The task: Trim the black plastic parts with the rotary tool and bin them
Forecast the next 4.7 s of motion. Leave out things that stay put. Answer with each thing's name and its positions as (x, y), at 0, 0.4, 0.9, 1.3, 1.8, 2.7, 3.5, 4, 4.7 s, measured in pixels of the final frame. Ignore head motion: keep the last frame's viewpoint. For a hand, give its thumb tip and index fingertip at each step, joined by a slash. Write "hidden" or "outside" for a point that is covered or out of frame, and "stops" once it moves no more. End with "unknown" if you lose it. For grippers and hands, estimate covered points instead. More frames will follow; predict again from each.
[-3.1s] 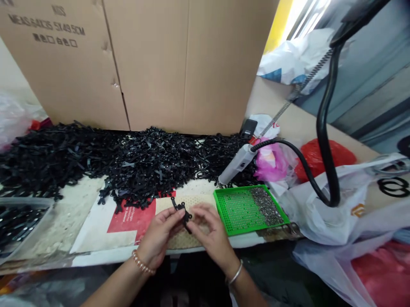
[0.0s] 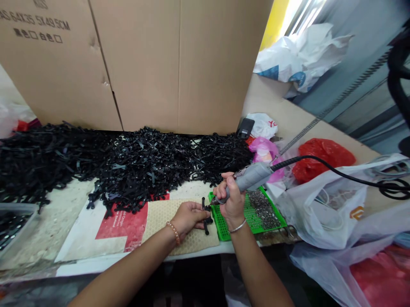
grey corded rotary tool: (245, 181) (245, 182) (242, 183) (235, 181) (232, 177) (249, 189) (246, 189) (263, 192) (248, 192)
right hand: (229, 176)/(225, 177) (228, 178)/(224, 178) (224, 180)/(220, 180) (218, 180)/(215, 180) (215, 178)/(213, 181) (233, 186)/(232, 185) (229, 186)/(229, 187) (242, 187)/(236, 186) (228, 191)/(224, 190)

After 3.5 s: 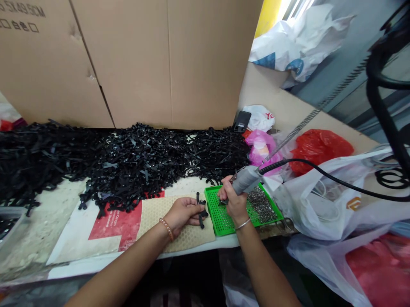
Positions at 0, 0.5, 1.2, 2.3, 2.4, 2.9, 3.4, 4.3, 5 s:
grey corded rotary tool: (241, 183) (257, 187) (242, 187) (242, 189) (241, 189) (241, 188) (235, 190) (243, 180) (241, 182)
left hand: (210, 206)/(202, 208) (210, 207)/(202, 208) (210, 207)/(202, 209) (210, 207)/(202, 209) (210, 207)/(202, 208) (210, 207)/(201, 209) (209, 206)/(202, 211) (207, 215)/(205, 209) (205, 214)/(206, 209)
right hand: (224, 181)/(224, 182) (236, 183)/(230, 182) (222, 186)/(218, 186) (221, 188)/(217, 187) (221, 188)/(217, 187) (221, 188)/(217, 187) (213, 192)/(212, 193) (227, 178)/(226, 178) (225, 182)/(223, 181)

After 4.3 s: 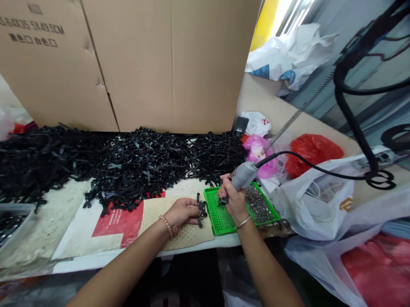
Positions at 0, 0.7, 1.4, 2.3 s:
grey corded rotary tool: (239, 180) (237, 183) (257, 180) (239, 182)
right hand: (224, 178)/(223, 178) (222, 182)/(221, 182) (234, 175)/(230, 171) (217, 178)/(214, 178)

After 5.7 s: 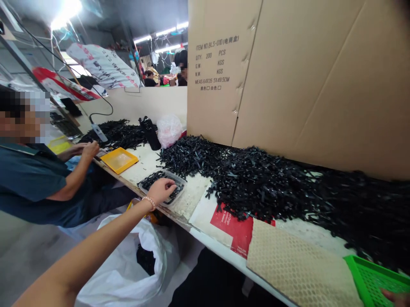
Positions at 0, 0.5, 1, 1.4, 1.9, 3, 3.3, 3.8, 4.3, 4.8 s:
black plastic linked part: hidden hidden hidden (199, 170) (242, 233) (274, 259) (274, 258) (271, 256) (251, 242) (242, 244)

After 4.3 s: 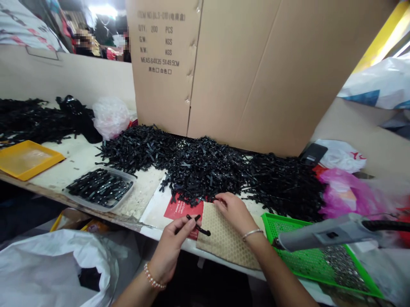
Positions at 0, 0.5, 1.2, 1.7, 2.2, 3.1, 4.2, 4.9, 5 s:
black plastic linked part: (198, 226) (191, 230) (207, 230) (211, 242) (211, 244) (210, 236) (204, 229) (213, 236) (213, 235)
left hand: (195, 221)/(198, 225) (193, 220)/(195, 223) (211, 223)/(212, 224) (216, 235)/(217, 243) (215, 237)/(216, 245) (217, 233)/(214, 235) (209, 223)/(199, 215) (217, 231)/(214, 231) (217, 231)/(214, 231)
right hand: (216, 203)/(214, 201) (223, 197)/(220, 196) (213, 221)/(209, 210) (217, 225)/(215, 222) (218, 227)/(216, 215) (217, 228)/(220, 218) (215, 228)/(215, 230) (220, 240)/(219, 235) (220, 240)/(220, 236)

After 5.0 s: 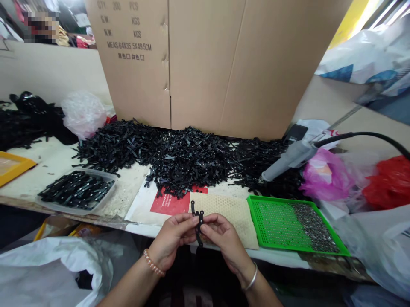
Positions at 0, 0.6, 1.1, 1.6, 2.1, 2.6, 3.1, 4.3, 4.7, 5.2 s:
grey corded rotary tool: (288, 160) (288, 160) (288, 160) (312, 190) (314, 200) (310, 199) (308, 198) (297, 187) (298, 187) (290, 185)
black plastic linked part: (197, 223) (197, 221) (209, 216) (239, 213) (242, 215) stops
left hand: (200, 219)/(198, 219) (204, 221)/(201, 221) (217, 217)/(210, 218) (247, 214)/(240, 213) (252, 218)/(241, 216) stops
right hand: (203, 227)/(204, 223) (205, 232)/(202, 217) (252, 217)/(285, 205) (282, 190)/(286, 181) (285, 196)/(282, 194) (281, 195)/(279, 194) (280, 195)/(279, 194) (273, 181)/(269, 181) (272, 183)/(268, 182) (263, 183)/(261, 183)

